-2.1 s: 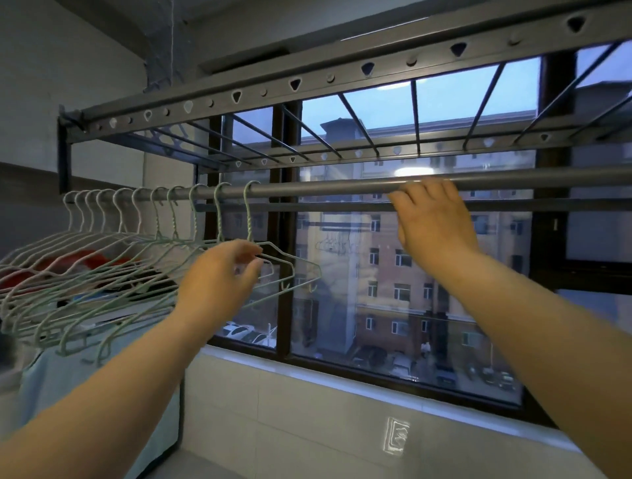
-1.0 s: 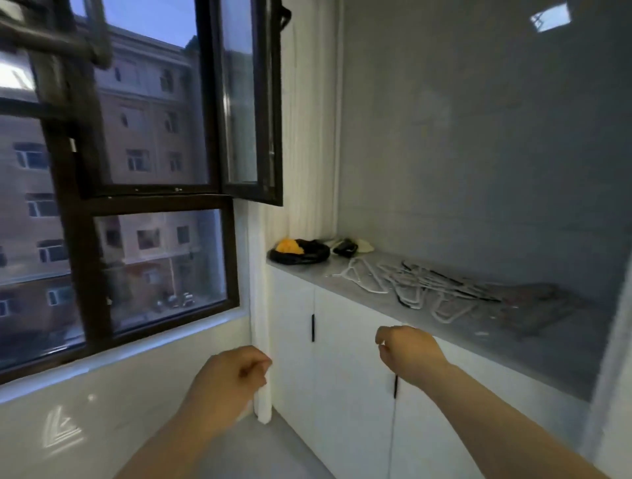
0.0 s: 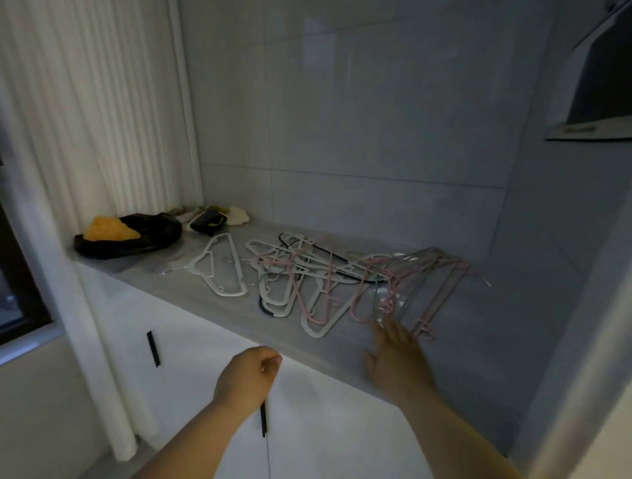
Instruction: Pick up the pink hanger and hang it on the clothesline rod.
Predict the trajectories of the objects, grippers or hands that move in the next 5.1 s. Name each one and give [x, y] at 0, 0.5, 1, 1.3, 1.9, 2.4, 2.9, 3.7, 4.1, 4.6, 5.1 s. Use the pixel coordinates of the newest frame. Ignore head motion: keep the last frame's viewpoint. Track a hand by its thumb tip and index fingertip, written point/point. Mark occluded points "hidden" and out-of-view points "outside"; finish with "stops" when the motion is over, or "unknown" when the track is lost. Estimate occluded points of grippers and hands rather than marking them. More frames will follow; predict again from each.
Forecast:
pale green wire hanger: [405, 284] [405, 284] [398, 278] [381, 278] [393, 225] [333, 258] [110, 421] hidden hidden hidden hidden
left hand: [279, 355]/[288, 363] [317, 308]/[319, 306] [361, 308]/[354, 315] [336, 290]/[341, 295] [321, 251]/[334, 257] [199, 258]/[222, 270] unknown
right hand: [363, 341]/[369, 307] [371, 356]/[372, 349] [374, 344]/[396, 351] [369, 349]/[384, 362] [370, 355]/[389, 357] [352, 257]/[367, 229] [168, 300]/[149, 286] unknown

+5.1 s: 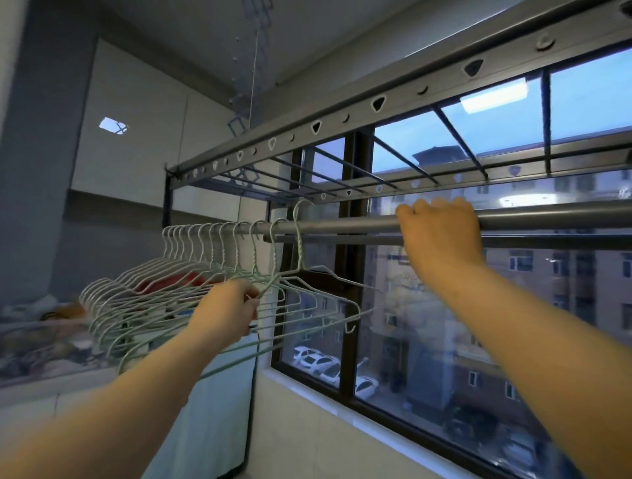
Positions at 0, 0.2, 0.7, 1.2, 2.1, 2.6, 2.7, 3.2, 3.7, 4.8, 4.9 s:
left hand: [254, 295]/[259, 300] [258, 303]/[264, 302] [246, 305]/[254, 301] [257, 294]/[256, 271] outside unknown
right hand: [412, 226]/[405, 206] [407, 226]/[401, 199] [400, 223]/[396, 200] [401, 243]/[394, 194] unknown

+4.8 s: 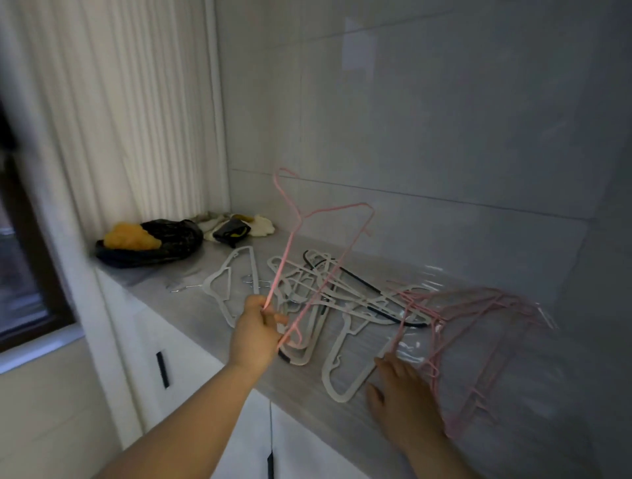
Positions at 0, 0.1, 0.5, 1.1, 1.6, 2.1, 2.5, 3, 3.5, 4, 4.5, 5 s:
pink wire hanger: [316, 252] [306, 248] [210, 297] hidden hidden hidden hidden hidden hidden hidden hidden hidden
left hand: [266, 305]/[274, 308] [246, 306]/[252, 313] [55, 413]/[69, 416] unknown
right hand: [366, 383]/[371, 354] [366, 414]/[375, 391] [286, 353]/[289, 299] unknown

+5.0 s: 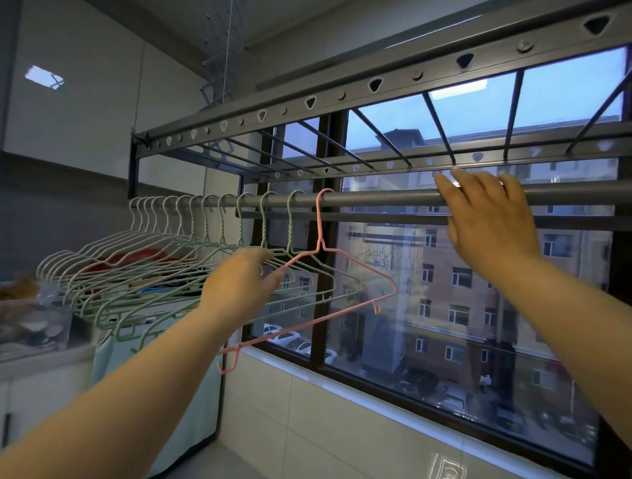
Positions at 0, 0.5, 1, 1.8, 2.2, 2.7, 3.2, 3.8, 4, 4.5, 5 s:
left hand: [287, 261]/[274, 244] [410, 364]/[398, 351] unknown
right hand: [462, 229]/[453, 185] [566, 324]/[554, 281] unknown

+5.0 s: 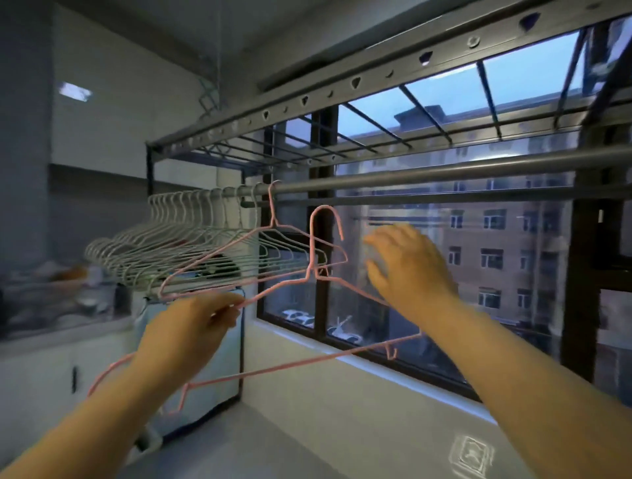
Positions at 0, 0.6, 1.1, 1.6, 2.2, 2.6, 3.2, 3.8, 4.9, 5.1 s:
pink wire hanger: [308, 318] [283, 230] [293, 246] [294, 252] stops
left hand: [234, 307]/[246, 296] [242, 225]/[246, 225] [256, 239]/[260, 239] [266, 247]/[254, 235] [424, 355]/[443, 364] unknown
right hand: [373, 275]/[368, 258] [385, 185]/[380, 165] [395, 190]/[386, 169] [397, 194]/[388, 156] [541, 348]/[521, 292] unknown

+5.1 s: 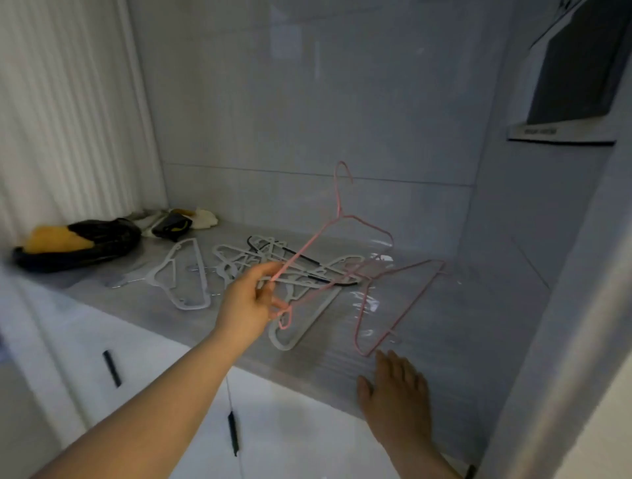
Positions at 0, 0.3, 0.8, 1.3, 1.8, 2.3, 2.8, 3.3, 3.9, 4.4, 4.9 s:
pink wire hanger: [336, 247] [277, 299] outside hidden hidden hidden hidden hidden hidden hidden hidden
left hand: [267, 285]/[283, 265] [113, 359]/[131, 342] unknown
right hand: [359, 400]/[373, 405] [313, 315]/[331, 276] outside unknown

